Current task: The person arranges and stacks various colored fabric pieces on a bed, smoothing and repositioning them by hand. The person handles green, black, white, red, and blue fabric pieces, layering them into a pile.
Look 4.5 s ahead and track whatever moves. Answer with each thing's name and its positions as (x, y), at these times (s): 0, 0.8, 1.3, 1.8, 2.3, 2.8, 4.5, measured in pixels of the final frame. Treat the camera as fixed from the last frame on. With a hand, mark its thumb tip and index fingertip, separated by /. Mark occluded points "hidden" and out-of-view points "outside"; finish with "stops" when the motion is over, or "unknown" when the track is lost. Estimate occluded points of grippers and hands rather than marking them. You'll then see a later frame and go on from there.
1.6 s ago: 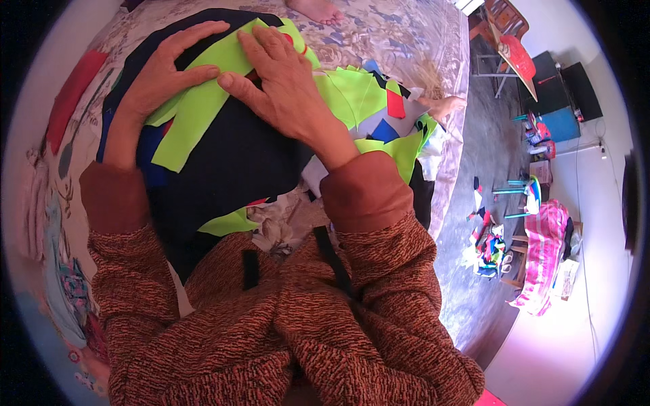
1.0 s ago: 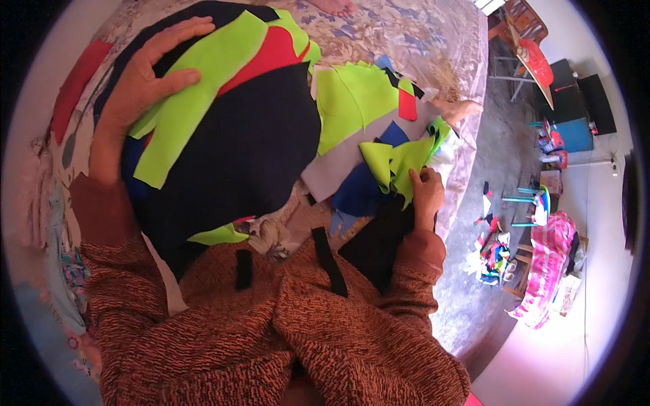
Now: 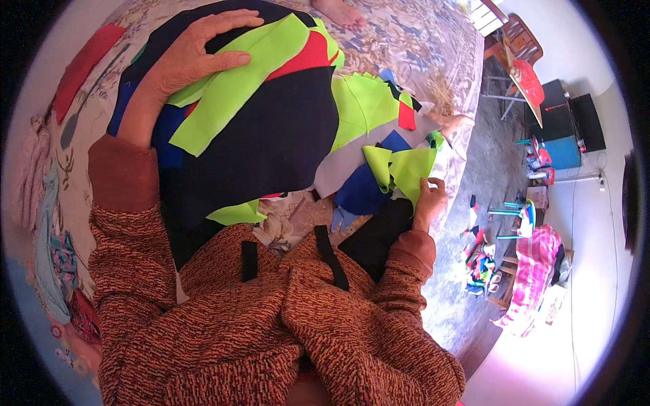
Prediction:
angular neon green fabric piece: (412, 168) (442, 39) (270, 50) (284, 49) stops
large rounded neon green fabric piece: (357, 104) (357, 104) (357, 104) (357, 104) (357, 104) (359, 96) (479, 82)
small neon green fabric piece: (378, 164) (378, 164) (378, 164) (378, 164) (379, 166) hidden (364, 178)
left hand: (240, 61)/(256, 22) (252, 55)/(262, 22) (248, 19)/(258, 5) (244, 47)/(265, 28) (229, 46)/(252, 26) (229, 49)/(251, 29) (236, 17)/(249, 5)
right hand: (422, 178)/(428, 182) (502, 41)/(477, 24) (327, 58)/(333, 37) (347, 51)/(339, 19) (393, 163)/(393, 152) (353, 129)/(367, 110) (500, 92)/(494, 76)

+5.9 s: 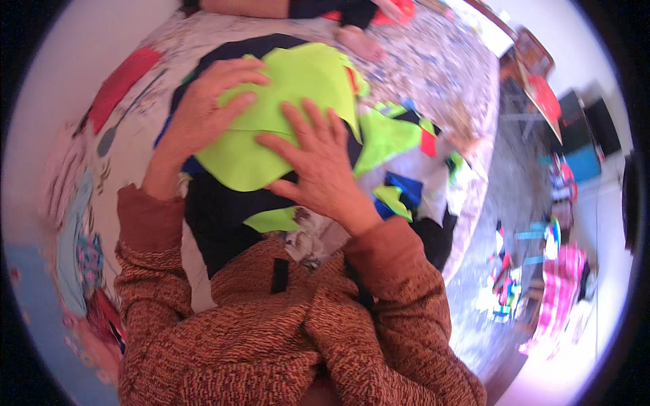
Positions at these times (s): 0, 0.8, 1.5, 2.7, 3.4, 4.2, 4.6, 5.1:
large rounded neon green fabric piece: (266, 127) (277, 163) stops
long neon green fabric piece: (386, 137) (386, 137) (383, 134) (448, 145) (205, 118) (223, 109) (234, 107) (271, 108)
left hand: (245, 98)/(259, 81) (261, 101)/(274, 73) (255, 106)/(267, 77) (273, 91)/(275, 58) (148, 133)/(156, 120) (153, 151)/(145, 143) (167, 104)/(172, 76) (233, 113)/(236, 83)
right hand: (273, 183)/(263, 140) (432, 190)/(434, 179) (374, 165)/(371, 147) (489, 134)/(490, 122) (264, 125)/(263, 84) (300, 106)/(304, 75) (296, 109)/(301, 76) (386, 110)/(386, 77)

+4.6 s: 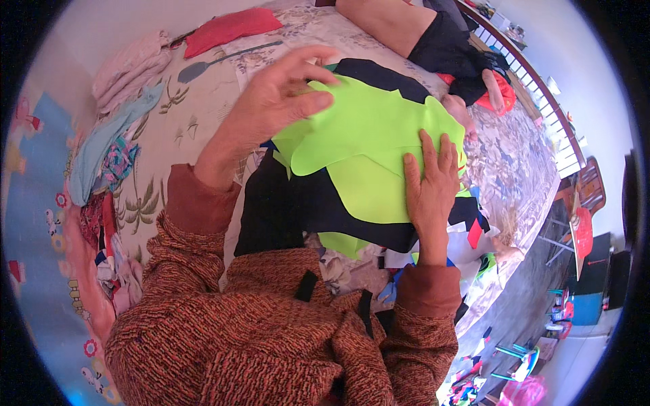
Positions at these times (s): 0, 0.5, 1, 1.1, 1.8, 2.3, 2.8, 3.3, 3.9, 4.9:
long neon green fabric piece: (355, 124) (389, 147) stops
royal blue fabric piece: (441, 263) (441, 263) (441, 263) (437, 261) (456, 250) (465, 266) (544, 180) (394, 87) (394, 87) (402, 110)
small dark navy fabric piece: hidden hidden (431, 274) (430, 273) (439, 251) (471, 256) (539, 165) hidden hidden (395, 122)
left hand: (325, 89)/(337, 67) (356, 129)/(370, 105) (352, 124)/(369, 102) (349, 123)/(365, 101) (352, 124)/(367, 102) (353, 127)/(369, 106) (367, 140)/(378, 113) (376, 146)/(383, 117) (368, 117)/(375, 96) (381, 97)/(391, 81)
right hand: (408, 158)/(425, 134) (477, 201)/(487, 173) (453, 264)/(458, 257) (444, 265)/(452, 257) (451, 262)/(455, 260) (478, 273)/(475, 258) (548, 190)/(544, 173) (428, 112)/(438, 84) (452, 281)/(456, 273) (440, 275)/(439, 270)

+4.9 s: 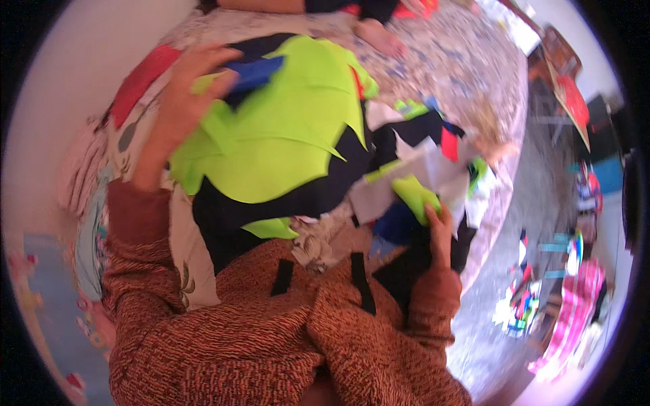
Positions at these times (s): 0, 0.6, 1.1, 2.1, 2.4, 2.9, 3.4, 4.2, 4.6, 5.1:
small neon green fabric piece: (415, 196) (454, 154) (264, 49) (294, 58) stops
royal blue fabric piece: (252, 73) (262, 74) (267, 82) (255, 71) (235, 69) (235, 81) (220, 82) (185, 90) stops
small dark navy fabric piece: (236, 93) (231, 99) (226, 99) (214, 101) (189, 157) (189, 157) (189, 157) (189, 157) (224, 138) (191, 93)
left hand: (224, 77)/(230, 55) (262, 102)/(252, 68) (271, 106)/(263, 92) (233, 86)/(229, 79) (216, 46)/(221, 50) (237, 108)/(225, 89) (204, 61)/(210, 63) (239, 116)/(232, 92) (253, 140)/(246, 135) (190, 57)/(205, 53)
right hand: (428, 205)/(426, 200) (488, 150)/(478, 139) (298, 32)/(304, 26) (447, 221)/(453, 219) stops

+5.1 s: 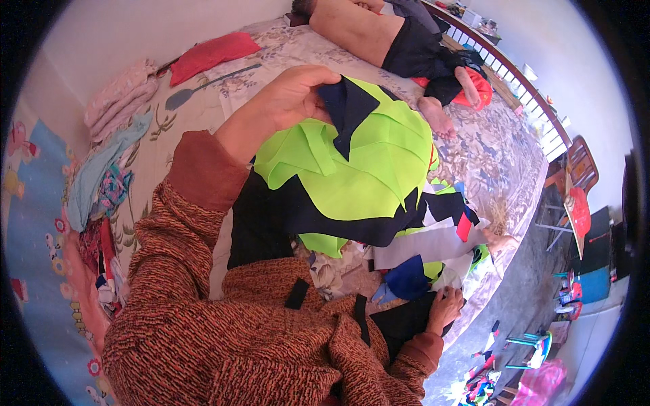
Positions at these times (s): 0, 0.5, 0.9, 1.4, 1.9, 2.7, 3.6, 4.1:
small dark navy fabric piece: (347, 110) (376, 95) (383, 97) (378, 98) (372, 94) stops
left hand: (334, 74)/(345, 78) (367, 79)/(368, 83) (369, 86)/(364, 87) (362, 87)/(375, 75) (353, 100)/(362, 91) (350, 102)/(361, 93) (355, 102)/(365, 94) (356, 102)/(364, 94)
right hand: (441, 292)/(447, 290) (443, 291)/(448, 290) (439, 293)/(445, 291) (439, 291)/(445, 289) (453, 282)/(460, 278) (438, 225)/(446, 207) (427, 206)/(430, 205) (425, 208)/(426, 207)

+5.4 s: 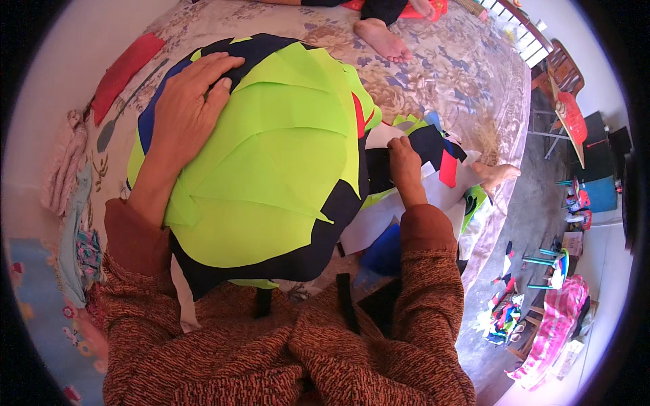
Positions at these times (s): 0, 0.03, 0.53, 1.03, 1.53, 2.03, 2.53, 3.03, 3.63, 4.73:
long neon green fabric piece: (259, 162) (259, 162) (259, 162) (259, 162) (259, 162) (214, 171) (206, 175) stops
long black fabric piece: (386, 164) (386, 164) (408, 233) (378, 268) (364, 259) (367, 254) (368, 254) (361, 262) (338, 315) (337, 351)
left hand: (223, 79)/(234, 60) (224, 79)/(234, 60) (232, 75)/(234, 46) (89, 52)/(139, 33) (64, 96)/(115, 97) (171, 183)/(168, 164) (146, 140)/(135, 123) (201, 181)/(178, 141) (353, 314)/(350, 285) (303, 308)/(311, 299)
right hand: (393, 149)/(391, 149) (396, 150)/(394, 150) (418, 256)/(420, 251) (399, 269)/(404, 263) (387, 259)/(392, 255) (396, 254)/(399, 251) (394, 256)/(396, 252) (383, 266)/(382, 261) (365, 282)/(373, 282) (389, 335)/(393, 325)

